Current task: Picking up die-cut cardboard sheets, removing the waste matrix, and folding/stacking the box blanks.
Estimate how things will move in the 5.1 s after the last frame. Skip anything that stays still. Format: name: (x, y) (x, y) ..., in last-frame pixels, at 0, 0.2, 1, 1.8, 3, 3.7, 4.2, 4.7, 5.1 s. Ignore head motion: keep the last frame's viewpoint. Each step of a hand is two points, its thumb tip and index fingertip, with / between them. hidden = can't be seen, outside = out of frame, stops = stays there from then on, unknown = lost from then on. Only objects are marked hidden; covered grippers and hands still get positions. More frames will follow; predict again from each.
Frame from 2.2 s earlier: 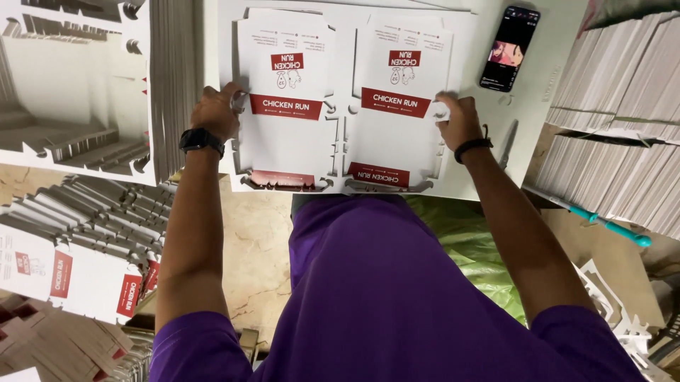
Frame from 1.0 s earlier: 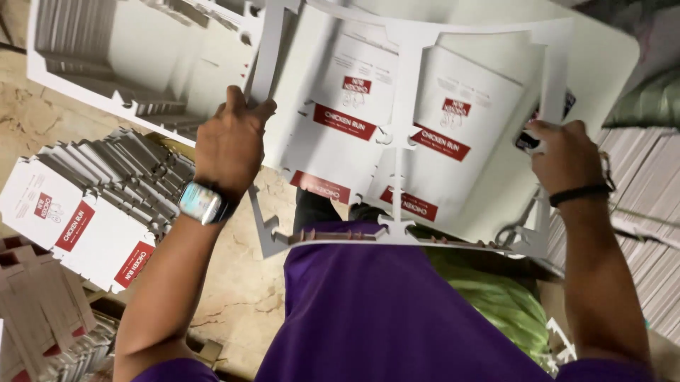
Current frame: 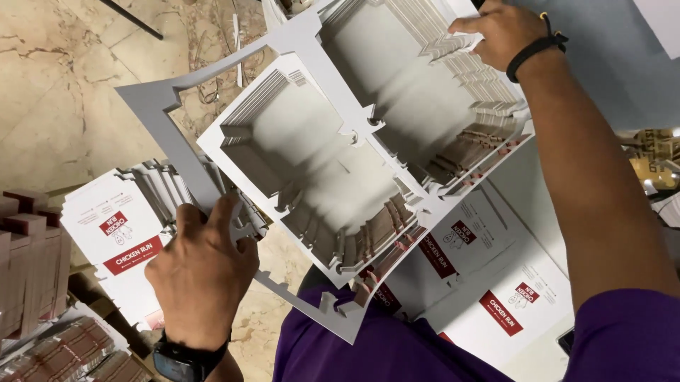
white cardboard waste frame: (359, 122) (361, 121) (363, 124) (368, 132) (371, 155) (353, 234) stops
Chicken Run box blanks: (436, 255) (436, 255) (436, 255) (436, 255) (436, 255) (436, 255) (427, 248) (453, 287) (474, 331)
left hand: (241, 232)/(232, 196) (250, 236)/(239, 199) (283, 221)/(266, 194) (282, 213)/(265, 194) (299, 213)/(285, 177) (326, 289)/(310, 286) (376, 289)/(360, 275) (407, 303)/(400, 309) (446, 348)/(437, 351)
right hand: (476, 46)/(454, 29) (474, 45)/(451, 30) (474, 49)/(443, 32) (505, 167)/(543, 143) (473, 360)/(485, 347) (462, 350)/(473, 339) outside outside outside

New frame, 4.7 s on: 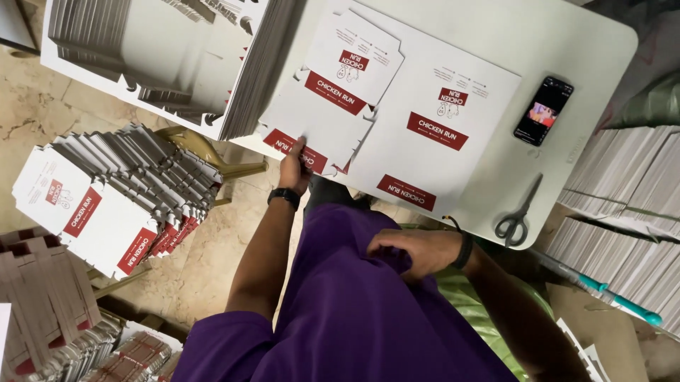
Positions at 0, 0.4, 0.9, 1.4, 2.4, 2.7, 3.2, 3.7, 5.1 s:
Chicken Run box blanks: (335, 94) (329, 96) (121, 178) outside (73, 210) stops
left hand: (305, 136)/(308, 149) (315, 129)/(314, 140) (3, 329)/(3, 314) (39, 254)/(55, 251) (215, 262)/(218, 266) (215, 238)/(220, 241) (353, 287)/(387, 268) (410, 266)/(422, 258) (374, 191)/(371, 196)
right hand: (388, 283)/(364, 256) (369, 264)/(345, 246) (318, 279)/(308, 274) (214, 312)/(212, 294) (204, 330)/(185, 318) (321, 218)/(327, 202) (441, 210)/(461, 195) (437, 204)/(456, 195) (434, 205)/(442, 207)

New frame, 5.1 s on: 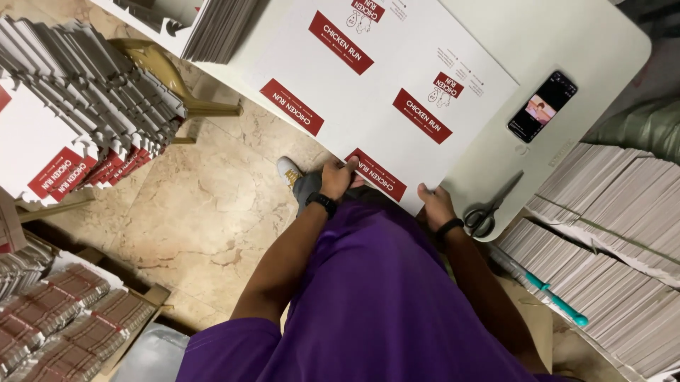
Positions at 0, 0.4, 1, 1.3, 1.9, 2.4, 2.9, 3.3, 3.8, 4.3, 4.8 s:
large die-cut printed cardboard sheets: (382, 80) (374, 85) (375, 86) (378, 86) (367, 86) (367, 86) (371, 88) (367, 86) (379, 84) (375, 85) (373, 85)
left hand: (358, 157)/(353, 161) (360, 168)/(352, 173) (357, 174)/(353, 182) (362, 184)/(360, 183) (367, 196)/(355, 194) (379, 187)/(427, 157) (374, 176)/(427, 155) (380, 185)/(425, 155) (393, 169)/(436, 160) (382, 194)/(430, 159) (448, 128)/(442, 83)
right hand: (416, 182)/(422, 186) (392, 177)/(405, 145) (367, 174)/(381, 120) (370, 172)/(383, 120) (405, 208)/(389, 212) (393, 205)/(367, 205) (392, 203)/(367, 205) (373, 204)/(378, 203) (391, 180)/(382, 199) (441, 168)/(446, 170) (468, 122)/(470, 127)

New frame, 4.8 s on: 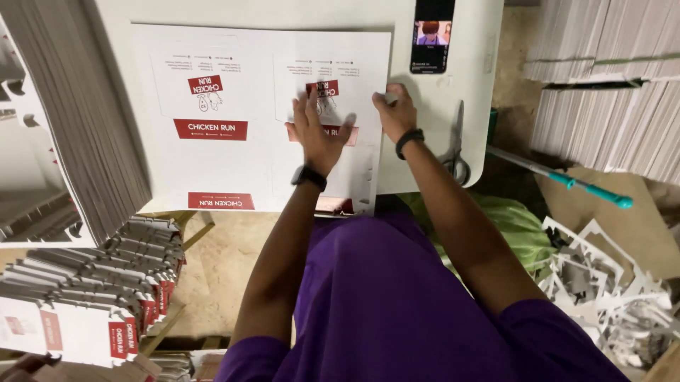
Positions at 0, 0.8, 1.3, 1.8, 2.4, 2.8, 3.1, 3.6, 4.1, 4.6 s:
large die-cut printed cardboard sheets: (266, 129) (271, 128) (269, 125) (263, 119) (262, 119) (259, 117) (267, 125) (268, 122) (264, 120) (255, 121)
left hand: (353, 121)/(315, 89) (366, 105)/(316, 67) (369, 102)/(318, 64) (357, 99)/(317, 70) (358, 98)/(318, 71) (357, 108)/(316, 67) (370, 109)/(318, 65) (367, 135)/(332, 74) (363, 133)/(326, 73) (339, 129)/(312, 74)
right hand: (374, 94)/(384, 92) (374, 99)/(387, 104) (375, 79)/(386, 82) (341, 87)/(358, 85) (341, 84)/(342, 57) (328, 108)/(324, 81) (371, 85)/(367, 93) (387, 75)/(367, 107) (391, 73)/(386, 105) (359, 78)/(357, 92)

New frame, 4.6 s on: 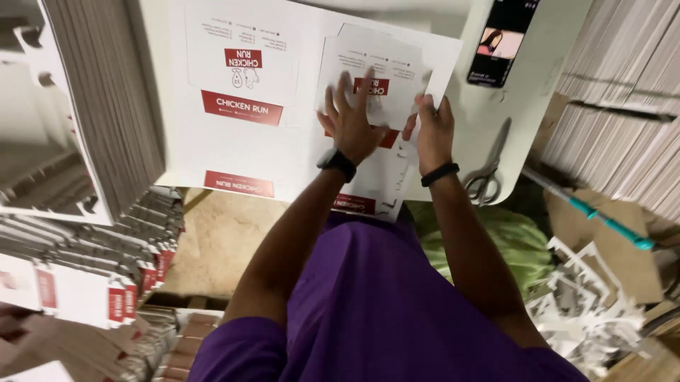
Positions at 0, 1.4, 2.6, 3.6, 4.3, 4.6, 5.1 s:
large die-cut printed cardboard sheets: (301, 115) (267, 80) (257, 86) (303, 111) (307, 121) stops
left hand: (383, 132)/(368, 71) (306, 92)/(297, 93) (298, 100)/(274, 100) (273, 181)/(268, 192) (302, 202)/(299, 213) (322, 198)/(306, 196) (329, 204)/(325, 208)
right hand: (428, 93)/(418, 103) (318, 123)/(325, 127) (299, 160)/(313, 177) (296, 169)/(312, 180) (298, 202)/(324, 210) (307, 208)/(334, 215) (310, 213)/(338, 215)

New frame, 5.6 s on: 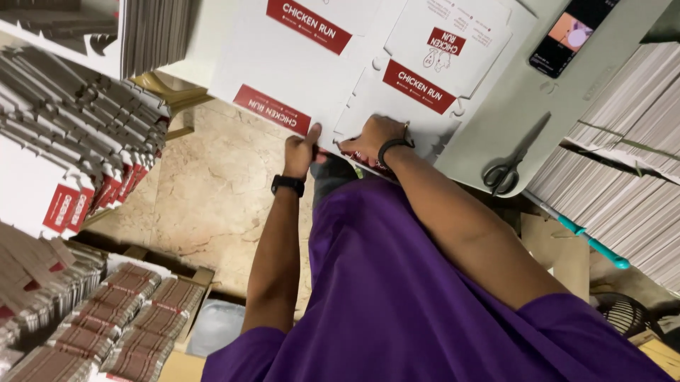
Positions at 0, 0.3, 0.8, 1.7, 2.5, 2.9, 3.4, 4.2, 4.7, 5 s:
large die-cut printed cardboard sheets: (365, 55) (372, 57) (363, 54) (363, 52) (364, 55) (366, 59) (366, 70) (369, 93) (358, 104) (393, 82)
Chicken Run box blanks: (419, 87) (419, 87) (419, 87) (417, 82) (419, 81) (419, 81) (419, 86) (413, 114) (374, 144) (361, 159)
left hand: (317, 128)/(318, 146) (344, 148)/(337, 174) (319, 130)/(317, 146) (348, 156)/(355, 153) (363, 164)/(357, 151) (370, 169)/(358, 149) (377, 149)/(375, 152) (374, 179)/(379, 190) (337, 186)/(330, 207) (307, 193)/(309, 209)
right hand: (337, 147)/(364, 158) (357, 154)/(367, 159) (374, 141)/(379, 138) (424, 167)/(440, 160) (428, 170)/(434, 165) (433, 173)/(441, 165) (434, 172)/(443, 164) (424, 136)/(449, 131) (455, 182)/(478, 174) (477, 153)/(499, 151)

